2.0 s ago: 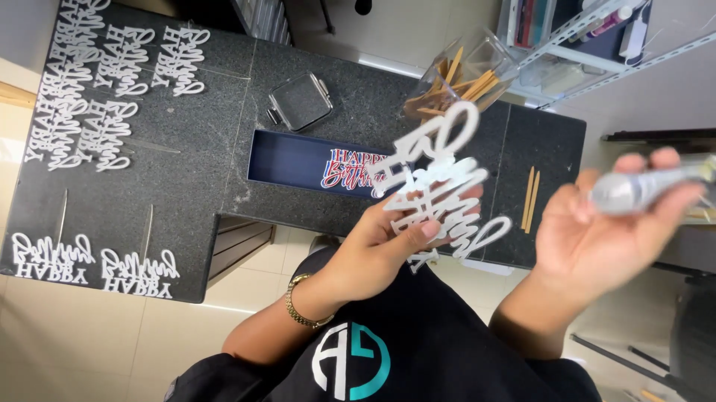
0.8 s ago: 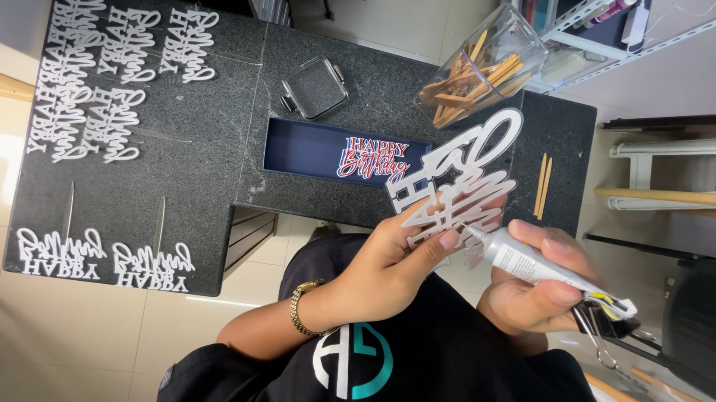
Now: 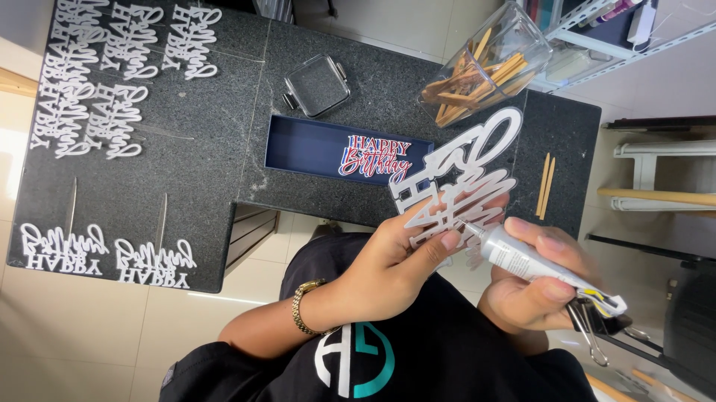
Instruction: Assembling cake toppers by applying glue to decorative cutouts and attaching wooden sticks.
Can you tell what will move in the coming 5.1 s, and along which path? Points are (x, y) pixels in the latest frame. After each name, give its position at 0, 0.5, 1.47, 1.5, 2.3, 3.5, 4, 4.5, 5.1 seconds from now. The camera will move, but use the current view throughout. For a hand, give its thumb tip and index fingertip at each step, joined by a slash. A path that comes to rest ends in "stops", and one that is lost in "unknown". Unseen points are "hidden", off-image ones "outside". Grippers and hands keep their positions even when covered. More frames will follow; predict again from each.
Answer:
white Happy Birthday cutout: (454, 188) (455, 190) (460, 195) (460, 195) (462, 198) (462, 192) (363, 152) (321, 165) (409, 165)
glue tube with binder clip: (541, 268) (548, 273) (544, 285) (544, 284) (549, 288) (563, 275) (524, 219) (510, 158) (515, 167)
left hand: (458, 235)/(488, 197) (457, 235)/(489, 199) (460, 241)/(492, 205) (460, 241)/(493, 205) (462, 242)/(494, 208) (461, 237)/(493, 202) (374, 181)/(379, 152) (329, 184)/(307, 144) (405, 190)/(395, 151)
right hand: (571, 285)/(550, 247) (582, 293)/(557, 250) (578, 302)/(559, 260) (579, 302)/(560, 261) (581, 305)/(561, 264) (589, 296)/(569, 256) (512, 211)/(507, 232) (502, 167)/(517, 153) (471, 204)/(475, 201)

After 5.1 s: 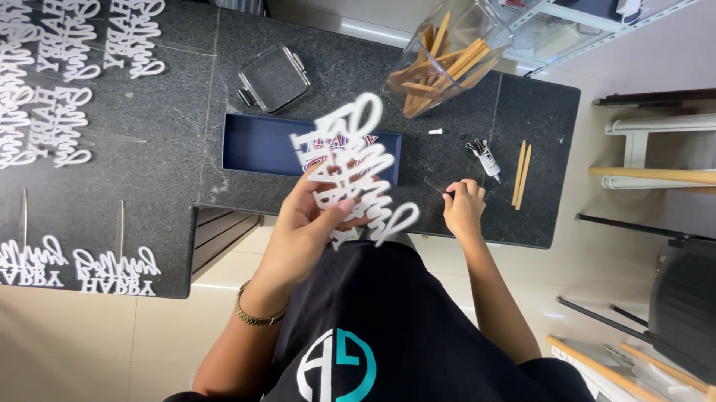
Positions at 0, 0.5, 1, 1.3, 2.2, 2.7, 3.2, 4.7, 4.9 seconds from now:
white Happy Birthday cutout: (354, 173) (352, 191) (349, 203) (348, 204) (351, 210) (350, 210) (345, 208) (336, 217) (336, 216)
clear acrylic stick: (443, 191) (448, 179) (334, 234) (326, 235) (333, 235) (331, 234) (324, 236) (316, 245) (316, 243)
left hand: (348, 202)/(340, 158) (344, 214)/(342, 166) (335, 230)/(337, 179) (331, 232)/(335, 185) (334, 234)/(339, 186) (334, 233)/(340, 185) (341, 228)/(346, 189) (327, 226)/(340, 211) (328, 227)/(340, 211)
right hand: (446, 196)/(450, 193) (459, 183)/(455, 181) (376, 222)/(369, 222) (375, 222)/(369, 223) (380, 225)/(370, 226) (377, 222)/(368, 223) (371, 219)/(361, 221) (366, 225)/(354, 226) (367, 225)/(355, 225)

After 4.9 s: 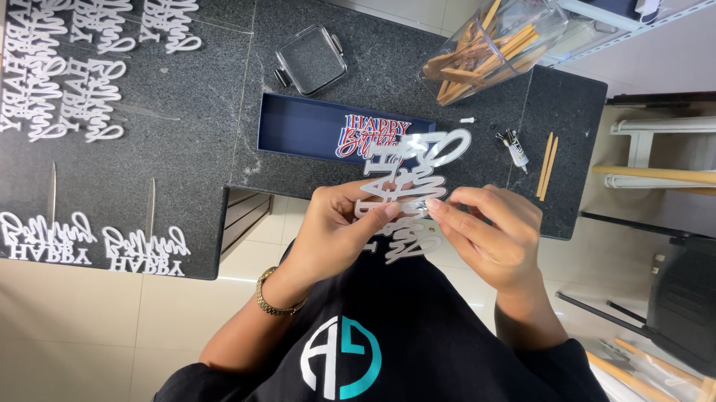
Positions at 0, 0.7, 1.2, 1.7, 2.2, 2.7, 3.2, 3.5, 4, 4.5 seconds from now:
white Happy Birthday cutout: (408, 192) (403, 185) (393, 171) (424, 170) (456, 170) (444, 180) (247, 150) (166, 124) (169, 94) (165, 95)
clear acrylic stick: (436, 208) (435, 200) (425, 214) hidden hidden hidden hidden hidden (203, 107) (204, 108)
left hand: (400, 203)/(411, 188) (398, 194)/(406, 170) (373, 156)/(337, 171) (411, 179)/(419, 162) (447, 186)/(451, 170) (434, 193)/(435, 181) (238, 157)/(239, 138) (153, 124)/(159, 123) (140, 86)/(148, 83) (130, 99)/(130, 86)
right hand: (438, 202)/(427, 202) (436, 197)/(426, 195) (505, 180)/(478, 181) (446, 216)/(439, 218) (478, 211)/(470, 215) (467, 215)/(459, 219) (307, 188)/(300, 163) (222, 138)/(218, 127) (206, 112)/(201, 105) (208, 111)/(205, 104)

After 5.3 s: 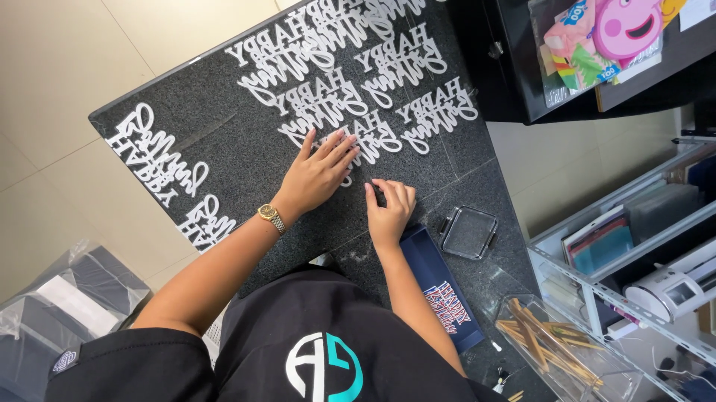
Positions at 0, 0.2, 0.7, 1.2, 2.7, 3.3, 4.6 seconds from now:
red Happy Birthday cutout with white back: (447, 306) (447, 306) (447, 306) (447, 306) outside outside outside
glue tube with binder clip: (500, 382) (500, 382) (500, 382) (500, 382) outside outside outside
left hand: (349, 169)/(358, 148) (348, 168)/(358, 148) (354, 182)/(359, 157) (402, 279)/(418, 265) outside/(521, 396) outside outside
right hand: (367, 184)/(373, 183) (366, 184)/(372, 183) (496, 336)/(512, 294) outside outside outside outside

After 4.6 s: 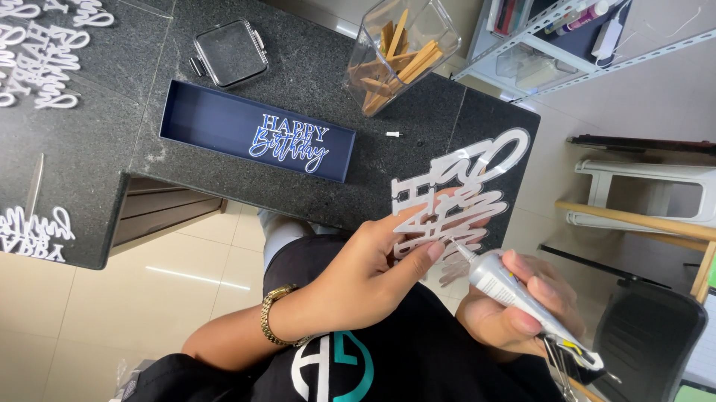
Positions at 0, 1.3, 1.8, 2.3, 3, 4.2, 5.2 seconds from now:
red Happy Birthday cutout with white back: (456, 203) (459, 202) (455, 201) (452, 204) (451, 213) (282, 163) (329, 149)
glue tube with binder clip: (524, 304) (519, 292) (525, 293) (517, 294) (525, 302) (392, 179) (392, 179)
wooden stick: (474, 191) (474, 191) (474, 191) (474, 191) (474, 191) (474, 191) (490, 186)
left hand: (441, 248)/(464, 201) (442, 246)/(461, 197) (439, 243)/(457, 192) (438, 245)/(458, 196) (437, 255)/(457, 205) (288, 198)/(279, 149) (326, 127)/(312, 132)
right hand: (543, 326)/(545, 286) (541, 310)/(539, 278) (545, 313)/(546, 280) (539, 309)/(541, 283) (546, 315)/(545, 285) (402, 173)/(415, 177) (485, 204)/(487, 203)

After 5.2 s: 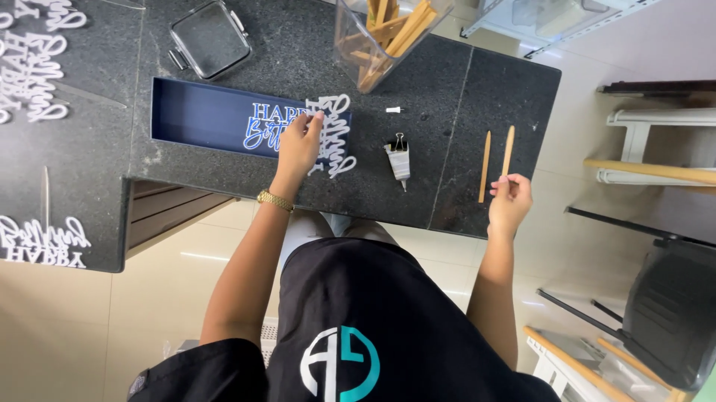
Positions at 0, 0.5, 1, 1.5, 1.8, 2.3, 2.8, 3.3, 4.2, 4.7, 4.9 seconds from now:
wooden stick: (507, 160) (427, 215) (363, 199) (385, 217) (385, 230) hidden hidden hidden hidden hidden hidden
left hand: (323, 114)/(311, 119) (400, 225)/(401, 204) (363, 194)/(374, 180) (394, 220)/(390, 232) (392, 230)/(393, 226) (333, 222)/(338, 221) (259, 213)/(269, 206) (212, 204)/(223, 198) (171, 226)/(182, 233) (172, 233)/(186, 239) (173, 232)/(187, 236)
right hand: (502, 178)/(504, 177) (409, 218)/(407, 208) (400, 214)/(406, 212) (436, 172)/(417, 179) (446, 166)/(433, 184) (376, 162)/(371, 182) (277, 147)/(277, 171) (227, 132)/(226, 156) (172, 202)/(172, 224) (158, 212)/(157, 239) (159, 217)/(158, 240)

